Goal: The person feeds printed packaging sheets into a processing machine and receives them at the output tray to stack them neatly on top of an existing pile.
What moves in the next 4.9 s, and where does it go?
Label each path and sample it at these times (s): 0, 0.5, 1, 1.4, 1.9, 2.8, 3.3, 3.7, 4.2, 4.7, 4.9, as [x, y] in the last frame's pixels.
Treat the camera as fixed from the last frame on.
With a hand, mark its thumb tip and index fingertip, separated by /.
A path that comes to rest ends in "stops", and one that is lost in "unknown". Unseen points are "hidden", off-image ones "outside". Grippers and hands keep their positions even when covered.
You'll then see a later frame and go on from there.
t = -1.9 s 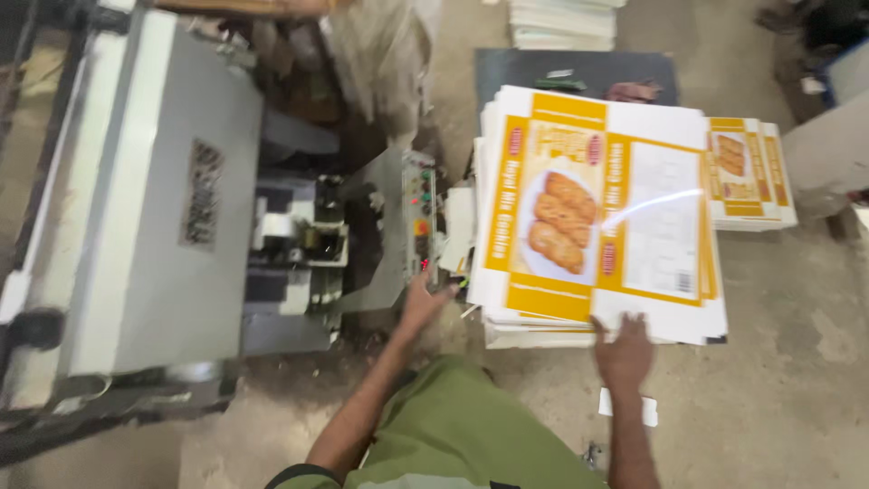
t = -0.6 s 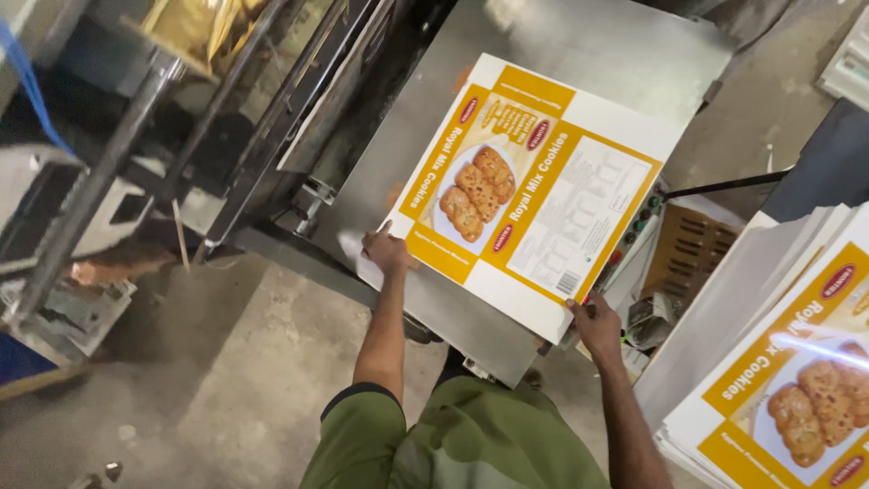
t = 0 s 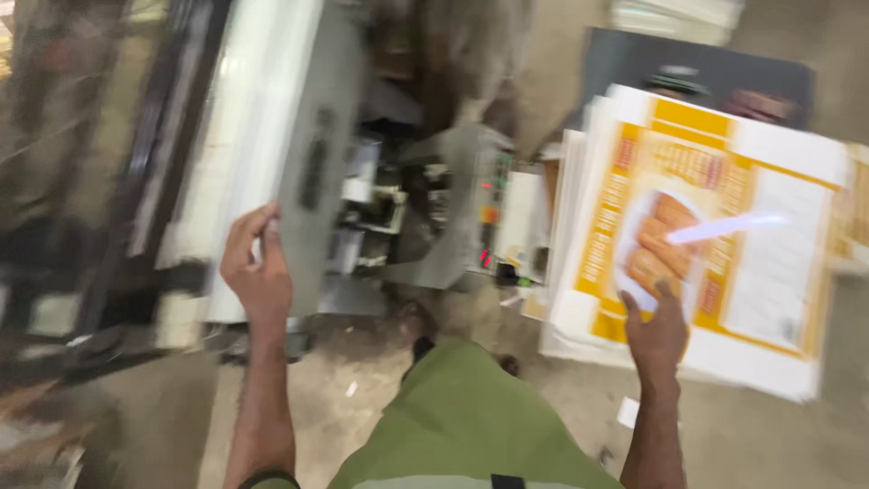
printed cookie box sheet: [706, 231] [667, 235] [504, 165] [367, 173] [324, 167] hidden hidden hidden hidden hidden hidden
printed cookie box sheet: hidden hidden [671, 240] [671, 240] [671, 240] [660, 229] [414, 149] [372, 176] [269, 181] hidden hidden
printed cookie box sheet: hidden hidden hidden hidden hidden hidden [683, 226] [683, 226] [683, 226] [645, 212] [636, 219]
left hand: [279, 231]/[281, 218] [535, 296]/[524, 276] [358, 236]/[350, 212] [277, 260]/[270, 246] [238, 232]/[233, 233] [529, 249]/[523, 225] [298, 243]/[289, 224] [278, 260]/[271, 249] [178, 234]/[175, 221] [539, 291]/[525, 268] [530, 287]/[521, 266]
right hand: [617, 293]/[651, 280] [666, 341]/[695, 339] [603, 292]/[614, 276] [448, 250]/[464, 232] [454, 256]/[459, 233] [700, 358]/[737, 361] [507, 254]/[518, 236] [443, 254]/[456, 239] [559, 261]/[582, 245] [650, 339]/[679, 337] [694, 352]/[732, 351]

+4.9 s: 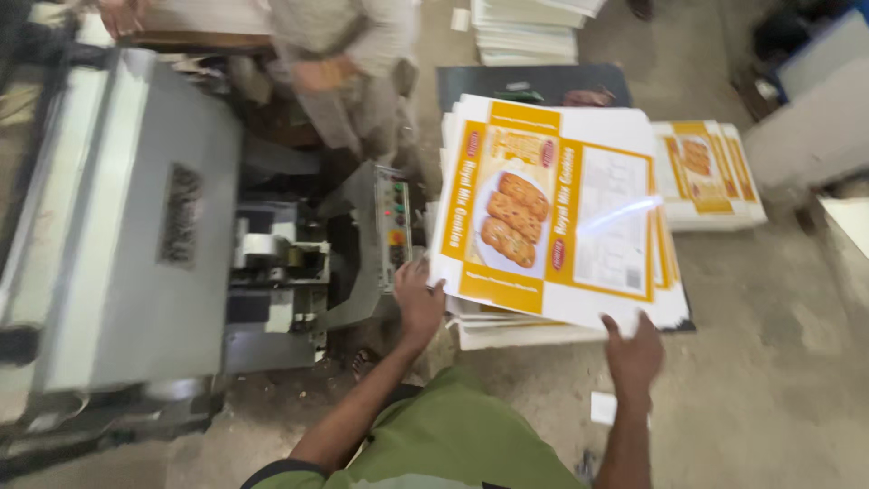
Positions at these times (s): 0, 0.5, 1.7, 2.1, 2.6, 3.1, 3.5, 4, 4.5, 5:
printed cookie box sheet: [550, 215] [493, 184] hidden hidden hidden hidden hidden hidden hidden hidden
printed cookie box sheet: hidden [594, 229] [535, 180] [553, 188] [382, 172] [285, 203] [229, 197] hidden hidden hidden
printed cookie box sheet: hidden hidden hidden hidden [580, 220] [580, 220] [580, 220] [584, 184] [547, 203] [364, 182]
left hand: [444, 284]/[432, 266] [303, 243]/[294, 225] [241, 245]/[242, 233] [442, 249]/[432, 234] [282, 244]/[268, 221] [224, 299]/[217, 289] [146, 274]/[147, 277] [430, 253]/[415, 235] [429, 234]/[420, 210] [255, 281]/[251, 267]
right hand: [599, 316]/[633, 310] [523, 276]/[533, 263] [555, 256]/[582, 247] [577, 306]/[603, 298] [519, 262]/[526, 246] [381, 264]/[392, 253] [348, 290]/[338, 266] [622, 273]/[655, 264] [622, 308]/[652, 302] [428, 242]/[438, 228]

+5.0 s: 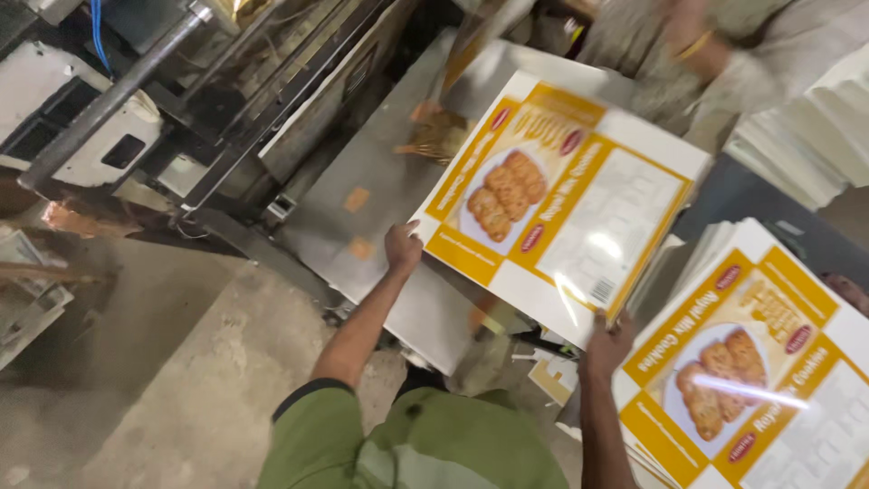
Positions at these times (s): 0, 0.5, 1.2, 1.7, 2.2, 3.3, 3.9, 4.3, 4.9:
printed cookie box sheet: [559, 204] [474, 187] hidden hidden hidden hidden hidden hidden hidden
printed cookie box sheet: [747, 380] [747, 380] [756, 405] [746, 391] [546, 201] hidden hidden hidden hidden
printed cookie box sheet: hidden hidden hidden hidden [734, 364] [773, 356] [784, 357] [583, 191] [478, 172]
left hand: [416, 234]/[420, 219] [346, 215]/[344, 207] [606, 374]/[603, 341] [636, 338]/[642, 312] [409, 233]/[412, 217] [587, 329]/[578, 307] [642, 282]/[646, 253] [432, 219]/[432, 199] [357, 188]/[349, 185]
right hand: [603, 315]/[619, 307] [518, 283]/[524, 279] [705, 488]/outside outside [594, 296]/[613, 286] [702, 455]/[749, 468] [753, 488]/[757, 479] [624, 292]/[645, 282] [552, 270]/[558, 255]

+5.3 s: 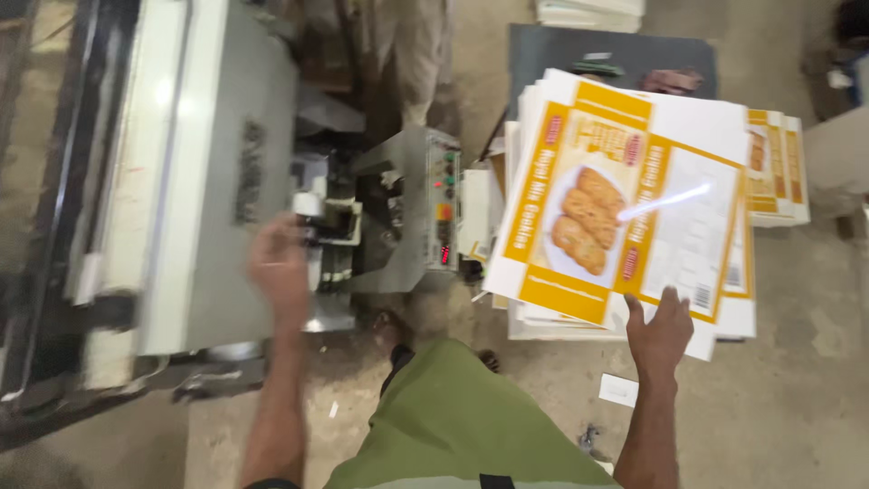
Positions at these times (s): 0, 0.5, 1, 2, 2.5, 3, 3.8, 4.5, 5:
printed cookie box sheet: [622, 206] [601, 214] [445, 145] [246, 184] hidden hidden hidden hidden hidden
printed cookie box sheet: hidden hidden [663, 216] [663, 216] [616, 210] [555, 168] [347, 185] hidden hidden
printed cookie box sheet: hidden hidden hidden hidden hidden [678, 228] [678, 228] [635, 196] [593, 203]
left hand: [300, 241]/[300, 230] [480, 265]/[472, 244] [316, 242]/[296, 215] [176, 235]/[174, 222] [516, 290]/[496, 265] [404, 215]/[390, 180] [246, 272]/[240, 267] [443, 251]/[436, 234] [481, 238]/[474, 218]
right hand: [620, 296]/[659, 285] [641, 329]/[676, 320] [560, 253]/[566, 235] [515, 255]/[530, 235] [607, 313]/[639, 307] [630, 315]/[637, 294] [399, 244]/[408, 234] [658, 286]/[704, 277] [662, 322]/[702, 319]

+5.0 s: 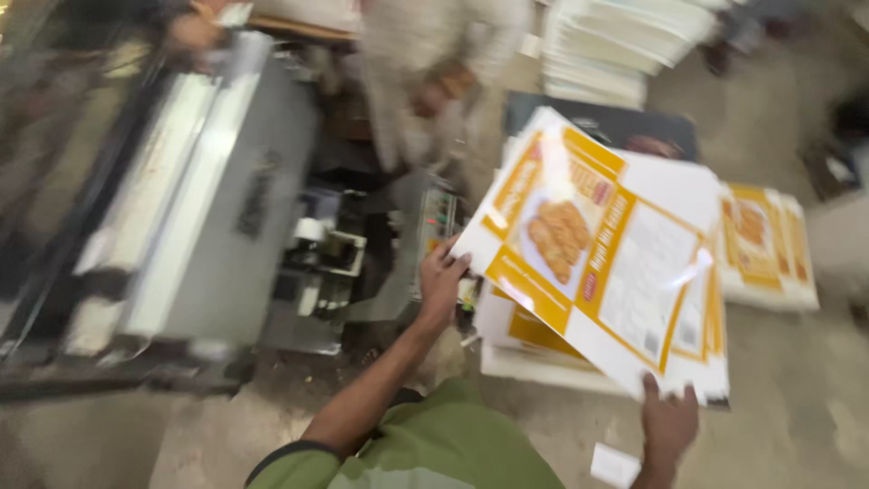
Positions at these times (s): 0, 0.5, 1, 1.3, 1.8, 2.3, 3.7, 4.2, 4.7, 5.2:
printed cookie box sheet: [591, 251] [416, 182] [346, 196] [295, 167] hidden hidden hidden hidden hidden hidden
printed cookie box sheet: hidden [584, 245] [584, 245] [584, 245] [612, 230] [535, 212] hidden hidden hidden hidden
printed cookie box sheet: hidden hidden hidden hidden hidden [667, 277] [611, 225] [596, 243] [424, 166] [337, 185]
left hand: [469, 257]/[466, 238] [287, 253]/[283, 237] [237, 263]/[232, 260] [201, 216]/[199, 214] [486, 293]/[469, 268] [402, 222]/[396, 199] [324, 215]/[326, 209] [487, 273]/[483, 253] [307, 228]/[296, 206] [253, 263]/[249, 253]
right hand: [639, 371]/[680, 375] [453, 251]/[467, 236] [385, 251]/[396, 243] [453, 262]/[461, 238] [603, 352]/[641, 351] [612, 336]/[619, 324] [606, 307]/[642, 309] [624, 349]/[658, 354] [512, 263]/[524, 250] [404, 246]/[415, 242]

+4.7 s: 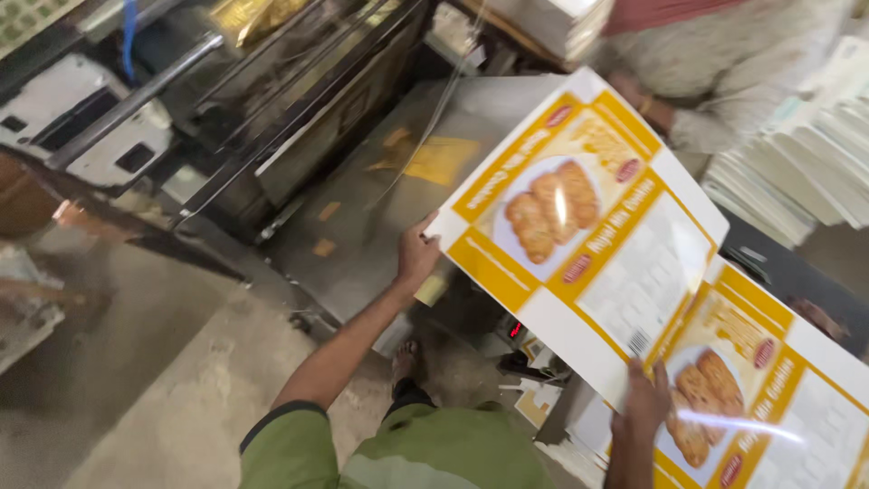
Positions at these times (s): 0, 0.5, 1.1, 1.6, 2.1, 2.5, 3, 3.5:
printed cookie box sheet: [584, 231] [472, 204] hidden hidden hidden hidden hidden hidden
printed cookie box sheet: [754, 401] [754, 401] [760, 403] [688, 359] [626, 240] [492, 222] [442, 189] hidden
printed cookie box sheet: hidden hidden hidden hidden [747, 396] [747, 396] [747, 396] [719, 369]
left hand: [440, 239]/[438, 214] [359, 240]/[358, 228] [433, 205]/[440, 197] [596, 377]/[595, 354] [478, 246]/[482, 226] [377, 240]/[377, 226] [359, 196]/[356, 189] [581, 348]/[576, 322]
right hand: [632, 364]/[645, 354] [514, 291]/[524, 290] [720, 442]/[763, 460] outside [671, 396]/[676, 385] [529, 298]/[547, 293] [544, 288]/[553, 271] [681, 457]/[720, 476]

